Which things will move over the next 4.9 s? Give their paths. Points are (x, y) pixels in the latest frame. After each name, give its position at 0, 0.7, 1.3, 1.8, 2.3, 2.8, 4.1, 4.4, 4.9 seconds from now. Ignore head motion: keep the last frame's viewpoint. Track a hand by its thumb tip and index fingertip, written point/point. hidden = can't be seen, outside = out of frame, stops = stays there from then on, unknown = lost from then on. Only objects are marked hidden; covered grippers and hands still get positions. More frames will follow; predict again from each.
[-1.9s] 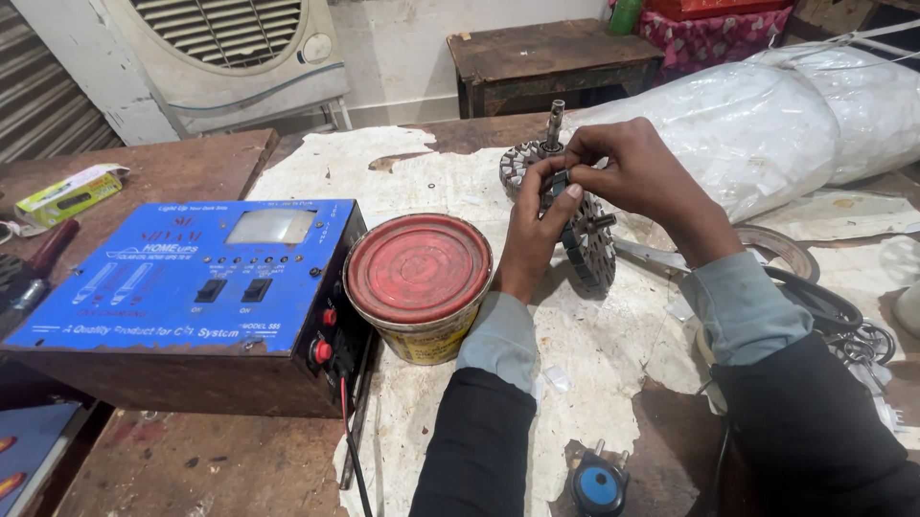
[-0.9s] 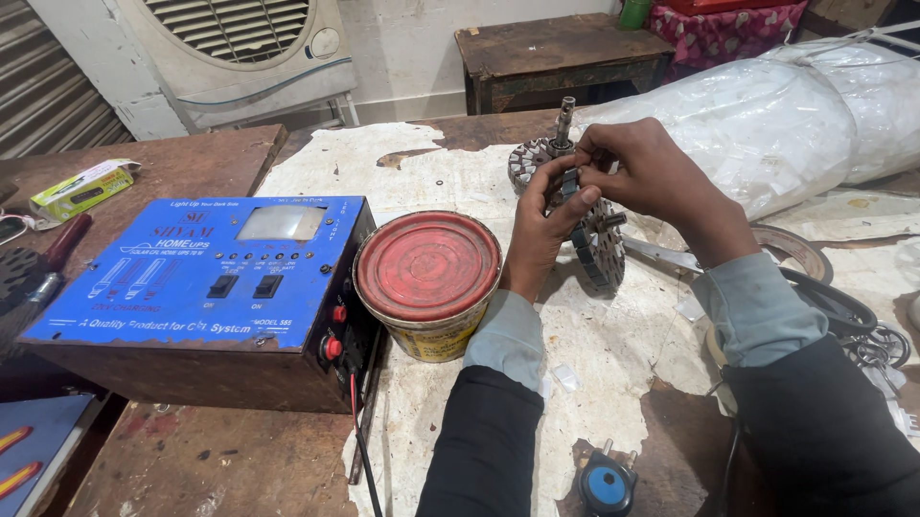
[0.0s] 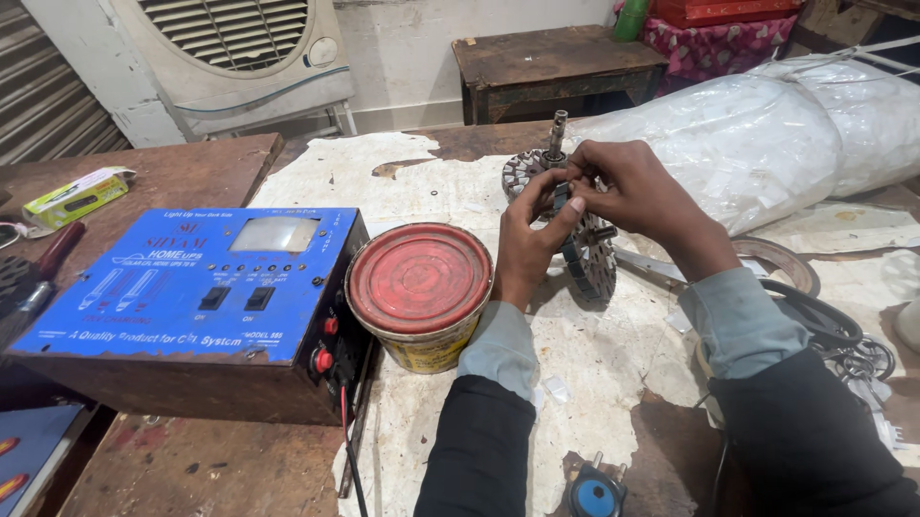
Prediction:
left hand: (579, 204)/(569, 176) (579, 207)/(555, 185) (573, 211)/(555, 189) (574, 213)/(552, 187) (577, 212)/(554, 185) stops

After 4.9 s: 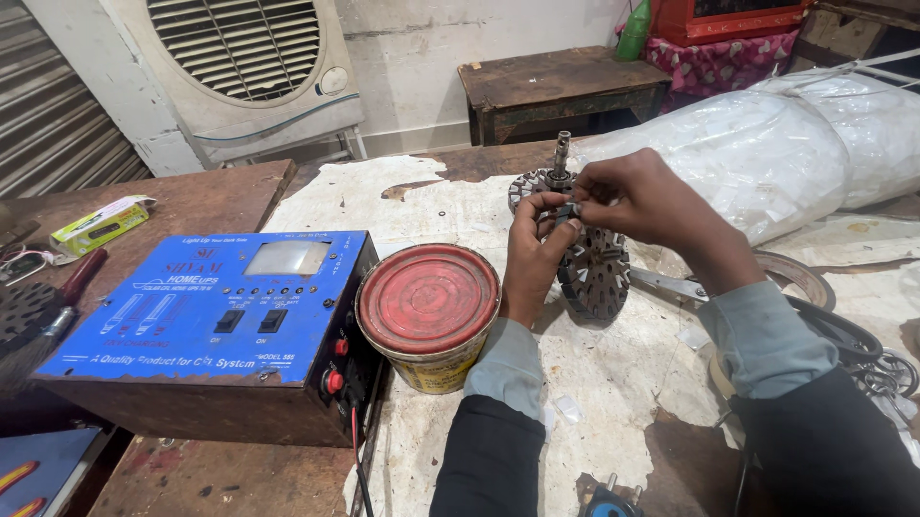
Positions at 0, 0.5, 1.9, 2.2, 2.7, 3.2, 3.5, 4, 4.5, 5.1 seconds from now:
round slotted metal fan stator with shaft: (591, 264) (593, 258) (573, 244) (574, 244) (572, 244) (571, 245) (573, 243) (571, 244) (573, 245) (577, 237)
left hand: (575, 224)/(565, 199) (577, 222)/(568, 200) (539, 207)/(531, 199) (534, 205)/(531, 202) (532, 206)/(529, 203) (531, 206)/(527, 201) (531, 207)/(528, 201) (525, 206)/(526, 201) (525, 205)/(528, 201) (524, 200)/(516, 218)
right hand: (581, 210)/(582, 198) (630, 185)/(632, 177) (680, 217)/(672, 208) (681, 211)/(678, 210) (743, 195)/(726, 181) (682, 239)/(663, 233) (699, 244)/(660, 235) (651, 234)/(647, 223) (645, 215)/(634, 203) (564, 374)/(555, 358)

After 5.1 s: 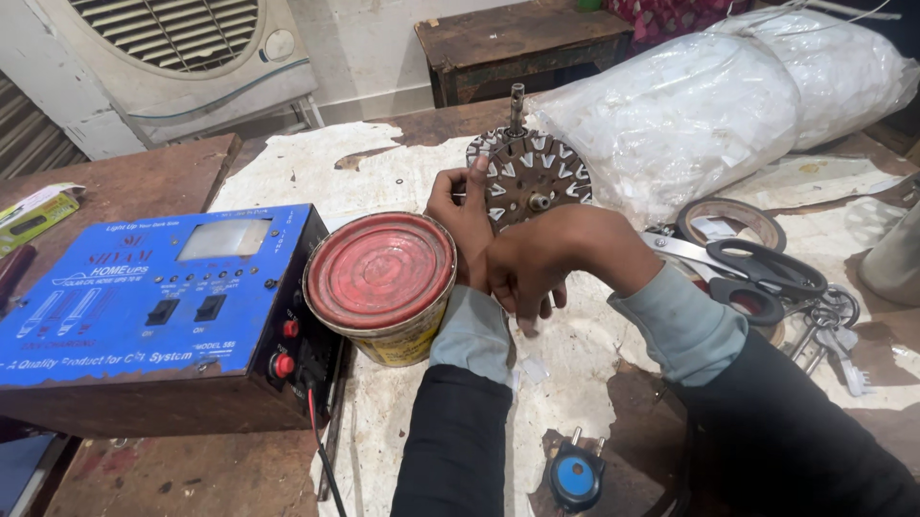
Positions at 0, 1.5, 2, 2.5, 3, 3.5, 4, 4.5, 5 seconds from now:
small white insulation paper piece: (528, 327) (541, 129) (527, 130) (501, 160) (499, 160) (497, 167) hidden hidden hidden
left hand: (483, 158)/(477, 179) (479, 167)/(480, 134) (480, 167)/(491, 140) (489, 162)/(499, 154) (490, 161)/(499, 150) (489, 158)/(503, 149) (499, 162)/(506, 153) (513, 164)/(519, 150) (514, 165)/(522, 146)
right hand: (532, 330)/(523, 316) (548, 131)/(550, 114) (536, 132)/(537, 120) (517, 164)/(510, 155) (512, 176)/(499, 140) (507, 179)/(493, 153) (527, 153)/(525, 141) (538, 145)/(536, 136) (536, 150)/(537, 137)

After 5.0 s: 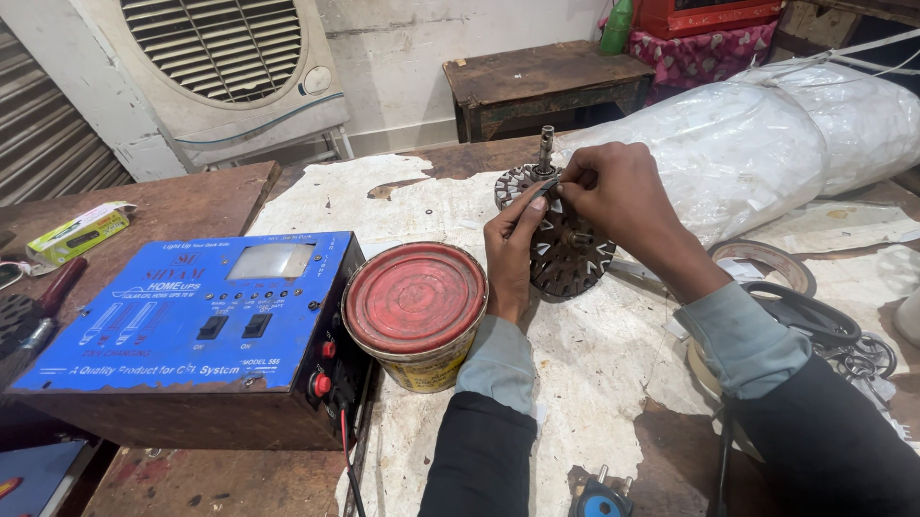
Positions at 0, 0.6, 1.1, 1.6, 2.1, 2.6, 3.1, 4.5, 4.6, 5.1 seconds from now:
left hand: (542, 201)/(550, 183) (540, 202)/(550, 185) (535, 203)/(546, 188) (524, 202)/(533, 191) (534, 198)/(526, 191) (534, 197)/(531, 194) (530, 200)/(534, 190) (532, 197)/(526, 203) (533, 198)/(525, 205) (511, 203)/(534, 203)
right hand: (564, 187)/(565, 175) (563, 185)/(572, 180) (557, 194)/(572, 178) (561, 196)/(549, 174) (547, 197)/(539, 177) (548, 191)/(540, 178) (551, 197)/(551, 181) (566, 207)/(530, 190) (567, 206)/(530, 188) (556, 197)/(535, 195)

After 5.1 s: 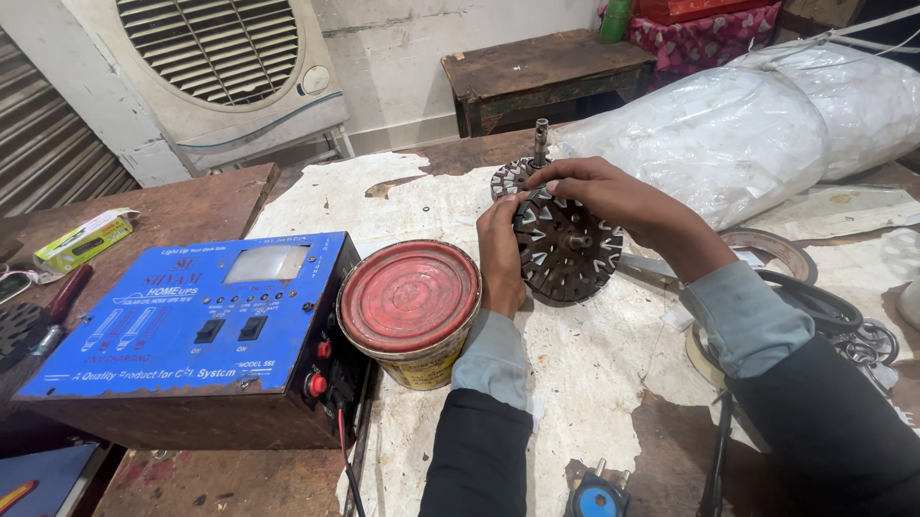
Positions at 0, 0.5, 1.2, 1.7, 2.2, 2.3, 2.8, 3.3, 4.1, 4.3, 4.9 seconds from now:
round slotted metal fan stator with shaft: (568, 241) (569, 248) (569, 249) (573, 250) (573, 247) (572, 248) (573, 249) (581, 253) stops
left hand: (508, 196)/(532, 196) (528, 197)/(535, 207) (525, 198)/(540, 198) (529, 199)/(540, 204) (531, 197)/(538, 201) (529, 200)/(537, 200) (530, 198)/(536, 195) (539, 206)/(545, 209) stops
right hand: (552, 189)/(532, 188) (558, 191)/(531, 197) (561, 194)/(537, 200) (562, 192)/(538, 201) (565, 192)/(539, 198) (566, 193)/(538, 199) (566, 193)/(538, 199) (569, 199)/(541, 193) (572, 197)/(554, 195) stops

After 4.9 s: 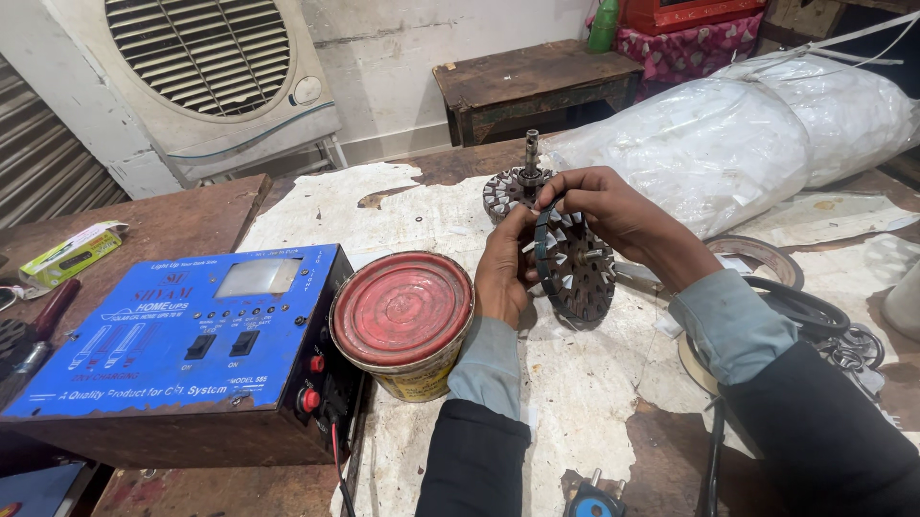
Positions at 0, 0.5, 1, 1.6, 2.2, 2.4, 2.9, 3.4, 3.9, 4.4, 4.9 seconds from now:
round slotted metal fan stator with shaft: (575, 258) (573, 261) (604, 249) (612, 257) (602, 256) (605, 257) (571, 242) (569, 244) (569, 244) (566, 240) (554, 241)
left hand: (531, 208)/(537, 219) (530, 215)/(542, 221) (542, 198)/(550, 191) (541, 207)/(518, 183) (599, 234)/(565, 188) (601, 232)/(583, 204) (564, 210)/(553, 196) (530, 201)/(537, 198) (529, 199)/(538, 199) (524, 194)/(533, 197) (511, 195)/(519, 205)
right hand: (561, 207)/(545, 205) (558, 210)/(540, 206) (616, 153)/(618, 172) (594, 155)/(608, 181) (553, 162)/(560, 167) (557, 167)/(560, 172) (577, 151)/(565, 175) (555, 185)/(547, 191) (559, 178)/(545, 193) (556, 200)/(546, 192) (556, 200)/(540, 186)

